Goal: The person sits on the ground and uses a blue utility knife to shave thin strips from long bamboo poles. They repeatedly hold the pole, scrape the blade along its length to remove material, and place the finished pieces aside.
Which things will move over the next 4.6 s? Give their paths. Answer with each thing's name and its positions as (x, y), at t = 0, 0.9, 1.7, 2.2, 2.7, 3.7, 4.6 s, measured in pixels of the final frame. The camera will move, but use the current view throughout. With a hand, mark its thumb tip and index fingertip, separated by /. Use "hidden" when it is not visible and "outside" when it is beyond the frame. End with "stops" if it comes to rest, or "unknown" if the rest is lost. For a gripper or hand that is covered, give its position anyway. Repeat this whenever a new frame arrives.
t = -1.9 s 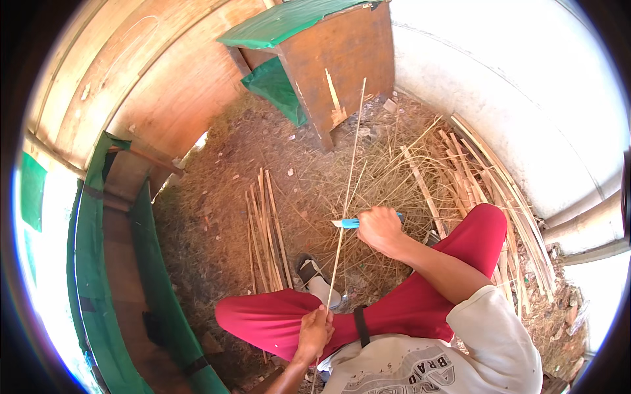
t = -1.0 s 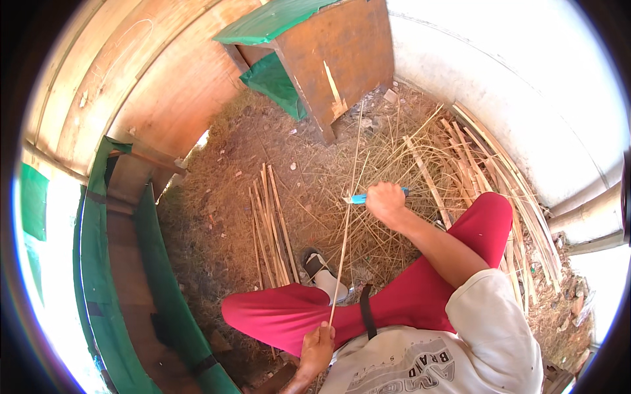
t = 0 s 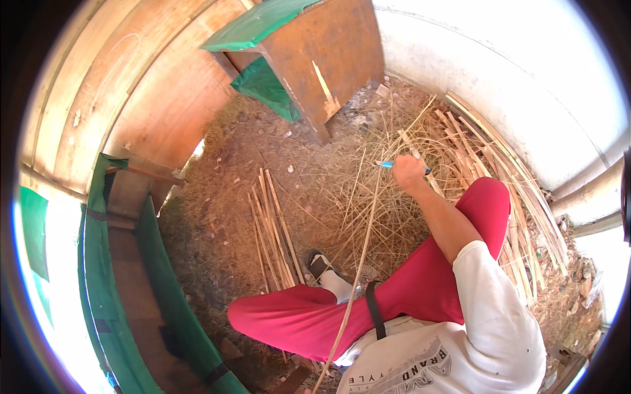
blue utility knife: (396, 165) (393, 172) (389, 141) (395, 137) (422, 132) (412, 139) (358, 159)
long flat bamboo strip: (352, 295) (311, 306) (307, 257) (303, 248) (311, 239) (315, 198) (310, 228)
left hand: (314, 366)/(314, 367) (294, 374)/(295, 373) (260, 371)/(260, 368) (252, 353)/(246, 354) (250, 331)/(241, 332) (245, 277)/(233, 276) (297, 275)/(299, 274)
right hand: (398, 166)/(400, 167) (397, 174)/(400, 175) (368, 133)/(368, 135) (374, 123)/(372, 127) (405, 108)/(403, 115) (393, 119)/(395, 128) (351, 173)/(354, 167)

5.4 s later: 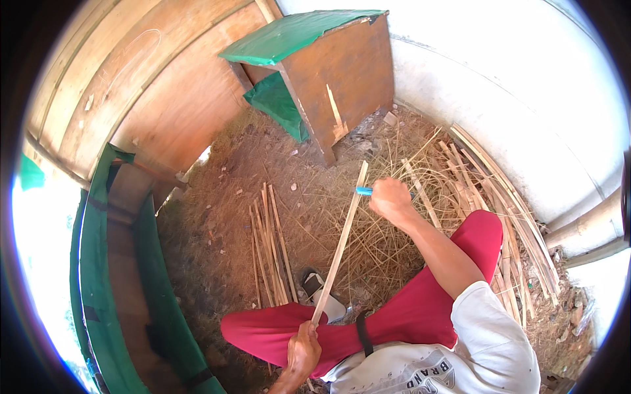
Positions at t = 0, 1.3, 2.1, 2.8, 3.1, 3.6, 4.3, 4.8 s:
blue utility knife: (370, 192) (368, 215) (385, 200) (356, 231) (358, 232) (362, 223) (396, 199) (378, 188)
long flat bamboo strip: (326, 288) (333, 294) (312, 326) (324, 285) (326, 262) (332, 277) (316, 324) (313, 271)
left hand: (312, 326)/(313, 324) (322, 328)/(325, 327) (302, 359)/(306, 363) (316, 316)/(324, 321) (319, 288)/(328, 294) (326, 294)/(334, 302) (306, 360)/(314, 367) (299, 303)/(305, 308)
right hand: (378, 200)/(381, 201) (373, 216)/(375, 218) (390, 202)/(393, 203) (364, 233)/(367, 233) (365, 234)/(369, 236) (365, 222)/(369, 226) (398, 205)/(400, 206) (359, 184)/(359, 202)

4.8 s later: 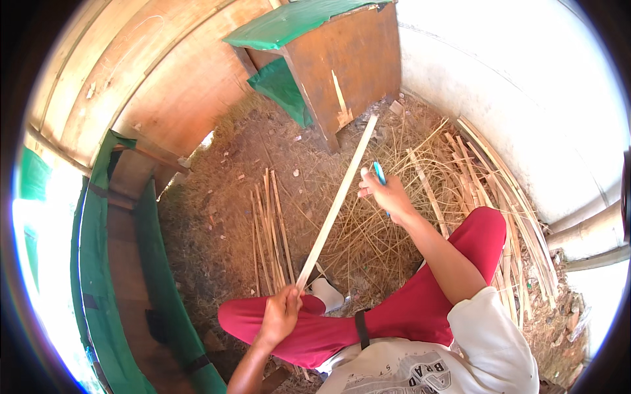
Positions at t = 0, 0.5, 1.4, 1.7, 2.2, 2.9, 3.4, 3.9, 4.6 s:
blue utility knife: (381, 177) (405, 161) (415, 154) (418, 154) (451, 143) (450, 143) (405, 156) (363, 183) (420, 137)
long flat bamboo strip: (312, 260) (336, 209) (340, 202) (343, 200) (359, 187) (359, 178) (323, 199) (308, 188) (394, 119)
left hand: (296, 292)/(302, 297) (320, 228)/(309, 212) (282, 266)/(277, 261) (285, 267)/(276, 261) (286, 260)/(260, 237) (266, 251)/(257, 249) (251, 246)/(245, 242) (239, 212)/(236, 206) (331, 228)/(308, 205)
right hand: (362, 173)/(361, 191) (383, 156)/(382, 166) (397, 137)/(394, 151) (400, 136)/(397, 149) (441, 120)/(432, 129) (439, 121)/(428, 124) (394, 161)/(400, 149) (367, 180)/(356, 170) (390, 134)/(389, 129)

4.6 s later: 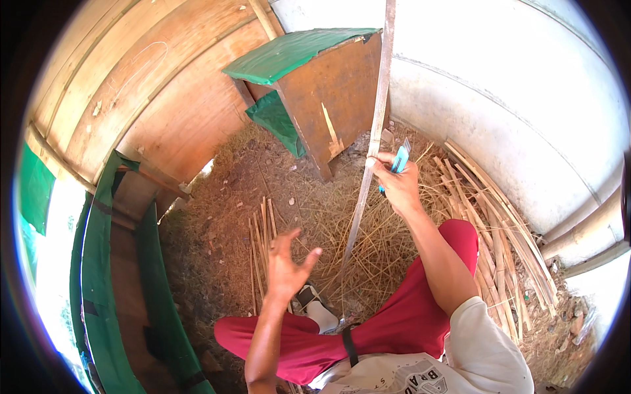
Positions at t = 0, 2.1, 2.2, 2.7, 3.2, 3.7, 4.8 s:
blue utility knife: (398, 164) (342, 227) (341, 228) (341, 237) (339, 227) (341, 242) (336, 246)
long flat bamboo strip: (374, 148) (320, 248) (319, 250) (315, 275) (304, 270) (314, 271) (311, 261)
left hand: (318, 249)/(298, 229) (301, 288)/(313, 296) (304, 290)/(316, 299) (307, 298)/(315, 310) (289, 316)/(297, 326) (303, 308)/(311, 320) (304, 312)/(306, 316)
right hand: (370, 162)/(370, 158) (345, 228)/(355, 228) (346, 231)/(355, 231) (342, 236)/(346, 237) (348, 230)/(348, 231) (345, 245)/(348, 245) (340, 249)/(341, 248)

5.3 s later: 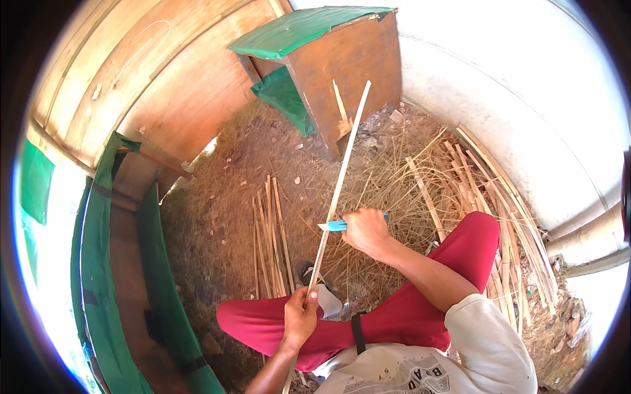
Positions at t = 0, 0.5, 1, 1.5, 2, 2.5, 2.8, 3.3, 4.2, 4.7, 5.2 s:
blue utility knife: (346, 225) (350, 224) (371, 200) (406, 180) (346, 225) (367, 201) (352, 235) (359, 218) (404, 185) (352, 218) (353, 234)
long flat bamboo strip: (322, 246) (321, 255) (325, 269) (317, 287) (322, 265) (335, 266) (325, 257) (328, 270) (331, 308) (315, 278) (324, 253)
left hand: (314, 292)/(316, 292) (313, 297)/(314, 299) (307, 320)/(306, 320) (299, 365)/(286, 364) (307, 318)/(318, 320) (313, 326)/(323, 328) (310, 317)/(321, 318) (314, 326)/(322, 327) (295, 371)/(304, 374) (298, 339)/(309, 339) (313, 311)/(325, 312)
right hand: (352, 227)/(353, 226) (353, 226)/(357, 228) (375, 200)/(379, 206) (404, 183)/(406, 184) (351, 227)/(353, 228) (372, 209)/(375, 212) (359, 238)/(363, 240) (362, 218)/(365, 222) (403, 183)/(405, 186) (357, 221)/(359, 222) (358, 237)/(362, 237)

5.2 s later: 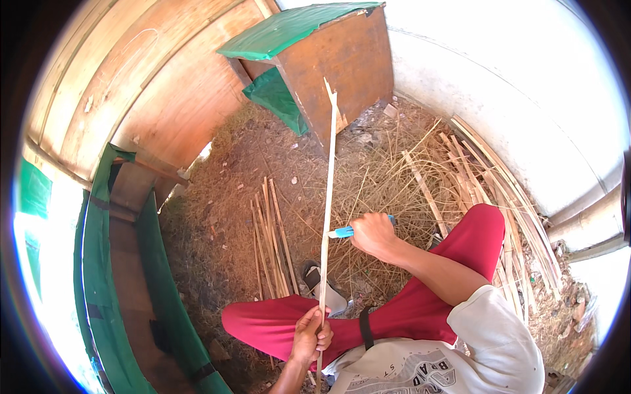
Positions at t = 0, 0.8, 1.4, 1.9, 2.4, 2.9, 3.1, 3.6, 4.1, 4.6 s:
blue utility knife: (353, 230) (362, 208) (391, 185) (372, 174) (370, 181) (373, 175) (373, 172) (385, 160) (397, 147) (384, 161)
long flat bamboo strip: (324, 252) (334, 278) (337, 301) (276, 261) (309, 225) (318, 199) (329, 197) (344, 190) (376, 164) (332, 167)
left hand: (317, 311)/(329, 311) (320, 337)/(330, 337) (309, 371)/(317, 377) (259, 348)/(262, 347) (268, 284)/(271, 283) (272, 243)/(274, 247) (277, 232)/(280, 240) (285, 228)/(283, 223) (291, 239)/(285, 241) (350, 239)/(331, 215)
right hand: (359, 233)/(362, 233) (365, 207)/(369, 210) (392, 186)/(394, 187) (357, 165)/(359, 178) (368, 184)/(361, 167) (375, 176)/(366, 157) (378, 172)/(371, 160) (387, 162)/(388, 157) (401, 153)/(401, 145) (366, 173)/(377, 169)

